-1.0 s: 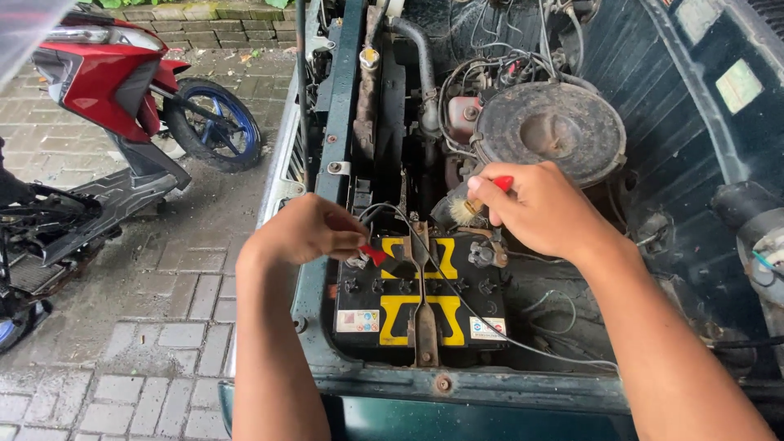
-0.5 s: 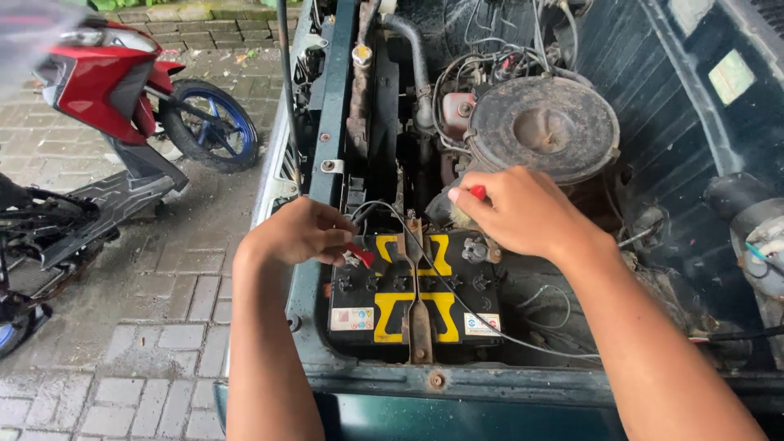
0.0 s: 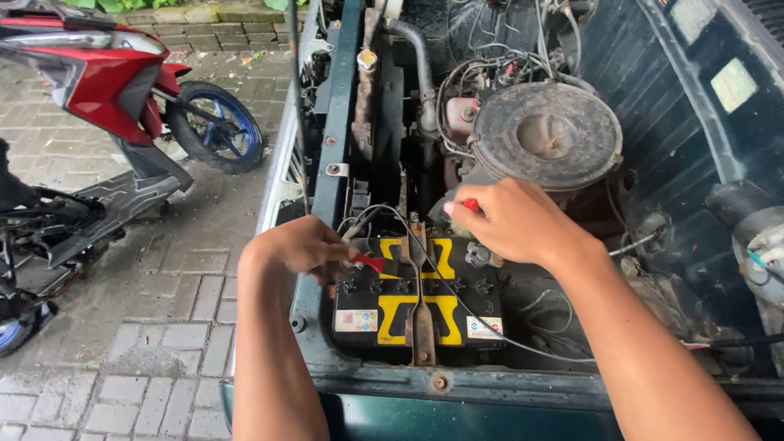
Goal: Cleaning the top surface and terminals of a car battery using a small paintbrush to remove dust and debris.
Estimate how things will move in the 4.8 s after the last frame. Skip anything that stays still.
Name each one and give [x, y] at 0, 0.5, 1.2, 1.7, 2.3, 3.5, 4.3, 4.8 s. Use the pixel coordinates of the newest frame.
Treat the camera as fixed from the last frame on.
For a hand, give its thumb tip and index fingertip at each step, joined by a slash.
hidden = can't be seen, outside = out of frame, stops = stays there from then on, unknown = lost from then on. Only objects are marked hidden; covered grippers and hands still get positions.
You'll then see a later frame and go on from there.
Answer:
red paintbrush with black bristles: [371, 262] [374, 265] [370, 259] [362, 164] [353, 183] [371, 200] [370, 183] [370, 182]
red-tipped paintbrush with pale bristles: [466, 212] [480, 211] [464, 247] [472, 202] [458, 223] [449, 202] [435, 213] [433, 221]
left hand: [354, 257]/[348, 265] [352, 257]/[351, 270] [349, 250]/[346, 263] [348, 188]/[341, 178] [354, 158]/[355, 178] [384, 194]/[366, 212] [375, 167]/[371, 177] [373, 169]/[373, 172]
right hand: [452, 203]/[483, 235] [474, 197]/[496, 233] [467, 231]/[459, 248] [475, 194]/[464, 204] [455, 206]/[452, 222] [450, 207]/[447, 221] [437, 204]/[435, 227] [425, 218]/[425, 233]

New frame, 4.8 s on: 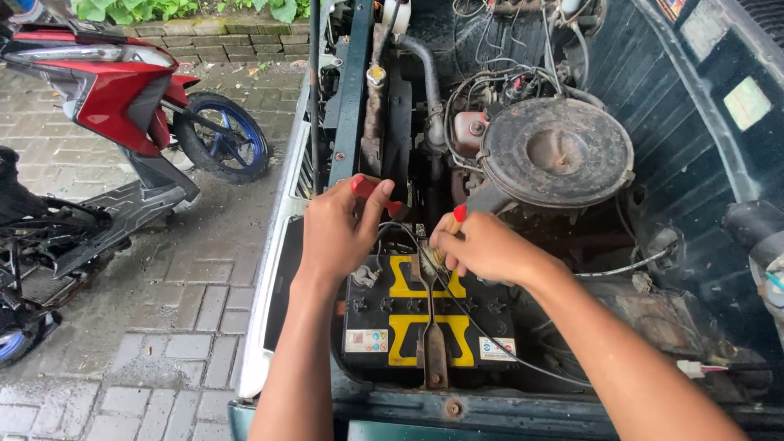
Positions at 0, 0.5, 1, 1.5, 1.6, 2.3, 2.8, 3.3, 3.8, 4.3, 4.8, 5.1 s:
red paintbrush with black bristles: [382, 200] [382, 201] [384, 202] [387, 202] [387, 202] [399, 199] [396, 200] [400, 206] [410, 221] [410, 190] [410, 190] [418, 194]
red-tipped paintbrush with pale bristles: [445, 239] [438, 237] [443, 231] [440, 260] [446, 247] [447, 240] [455, 237] [470, 217] [464, 228] [466, 221] [460, 224] [457, 230]
left hand: [386, 187]/[385, 190] [388, 189]/[385, 193] [388, 191]/[385, 194] [393, 191]/[387, 198] [391, 190]/[388, 195] [407, 198]/[406, 192] [403, 193]/[400, 198] [396, 195]/[397, 200] [420, 204]/[409, 217] [424, 171]/[420, 189] [410, 174]/[411, 179] [418, 185]/[418, 188]
right hand: [437, 236]/[437, 250] [427, 225]/[434, 257] [435, 217]/[436, 253] [429, 261]/[440, 289] [434, 236]/[444, 270] [430, 239]/[449, 274] [448, 232]/[446, 241] [460, 217]/[479, 232] [460, 224]/[482, 243] [460, 214]/[471, 220] [454, 216]/[465, 225] [450, 223]/[462, 231]

